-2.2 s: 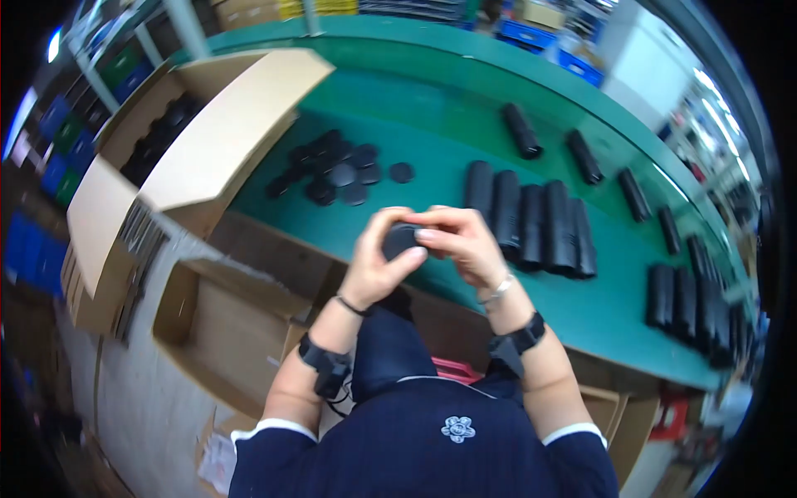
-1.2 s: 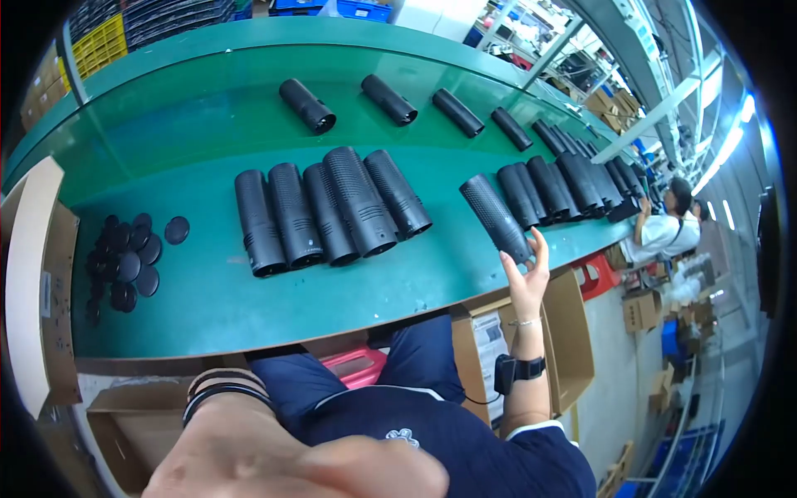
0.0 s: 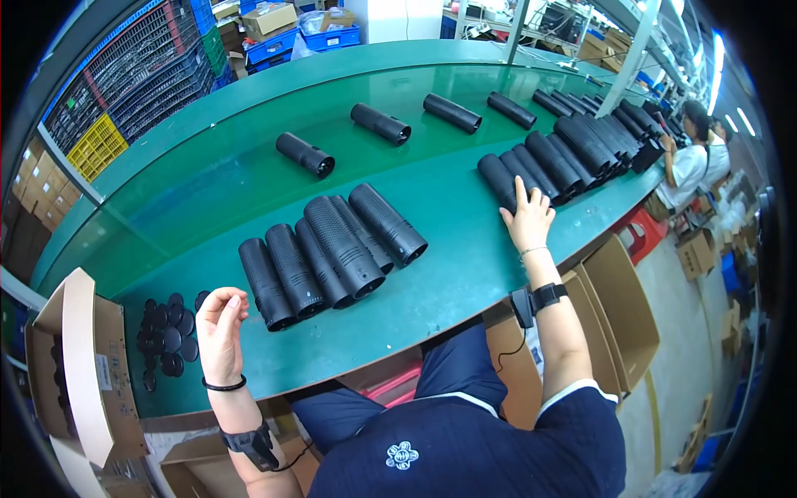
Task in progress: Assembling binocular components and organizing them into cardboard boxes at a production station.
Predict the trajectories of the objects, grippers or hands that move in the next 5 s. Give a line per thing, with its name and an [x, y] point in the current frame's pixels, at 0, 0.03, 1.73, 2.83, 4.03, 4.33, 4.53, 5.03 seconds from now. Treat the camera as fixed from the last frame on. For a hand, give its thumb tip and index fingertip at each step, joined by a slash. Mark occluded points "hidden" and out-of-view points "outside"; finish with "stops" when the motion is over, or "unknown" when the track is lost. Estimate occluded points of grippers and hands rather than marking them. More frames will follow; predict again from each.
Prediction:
black plastic tube with end cap: [389, 223] [389, 223] [470, 298] hidden hidden hidden hidden hidden
black plastic tube with end cap: [344, 245] [344, 245] [344, 245] [445, 261] [569, 143] hidden hidden hidden
black plastic tube with end cap: [365, 235] [365, 235] [365, 235] [365, 235] [360, 246] [407, 249] [412, 259] [389, 290]
left hand: [236, 297]/[242, 294] [234, 296]/[240, 293] [478, 307]/[471, 266] [442, 297]/[434, 230] [366, 218]/[333, 195] [411, 256]/[388, 187] [416, 292]/[408, 226] [391, 298]/[383, 262]
right hand: [508, 210]/[519, 179] [507, 211]/[519, 179] [499, 311]/[483, 260] [484, 239]/[454, 225] [564, 158]/[579, 141] [453, 215]/[434, 202] [448, 240]/[419, 224] [415, 312]/[402, 257]

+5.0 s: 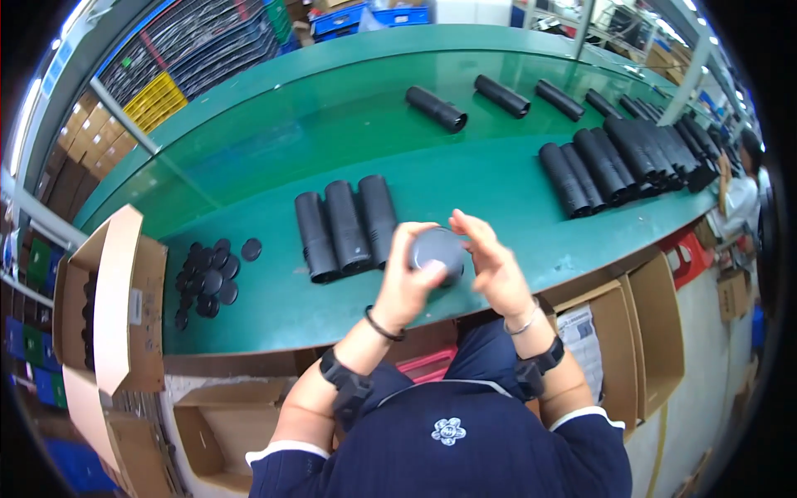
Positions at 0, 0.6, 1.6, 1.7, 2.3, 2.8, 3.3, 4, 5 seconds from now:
black plastic tube with end cap: [436, 255] [611, 143] hidden hidden hidden hidden hidden hidden hidden
black plastic tube with end cap: [380, 219] [378, 230] [436, 216] [442, 174] [305, 138] [288, 146] [300, 144] stops
black plastic tube with end cap: [315, 237] [315, 237] [315, 237] [315, 237] [308, 236] [242, 210] [243, 223] [549, 167] hidden
black plastic tube with end cap: [347, 227] [347, 227] [347, 227] [347, 227] [347, 227] [347, 227] [347, 227] [358, 228] [552, 157]
left hand: [436, 262]/[433, 226] [394, 204]/[372, 175] [391, 191]/[392, 173] [384, 189]/[359, 163] [317, 212]/[292, 187] [273, 218]/[260, 190] [273, 232]/[258, 195] [372, 208]/[332, 178] [380, 259]/[375, 224]
right hand: [458, 281]/[453, 225] [617, 162]/[624, 140] [439, 263]/[449, 189] [440, 215]/[453, 156] [304, 147]/[300, 118] [273, 159]/[274, 154] [301, 225]/[275, 175] [542, 202]/[556, 171] [552, 191]/[568, 154]

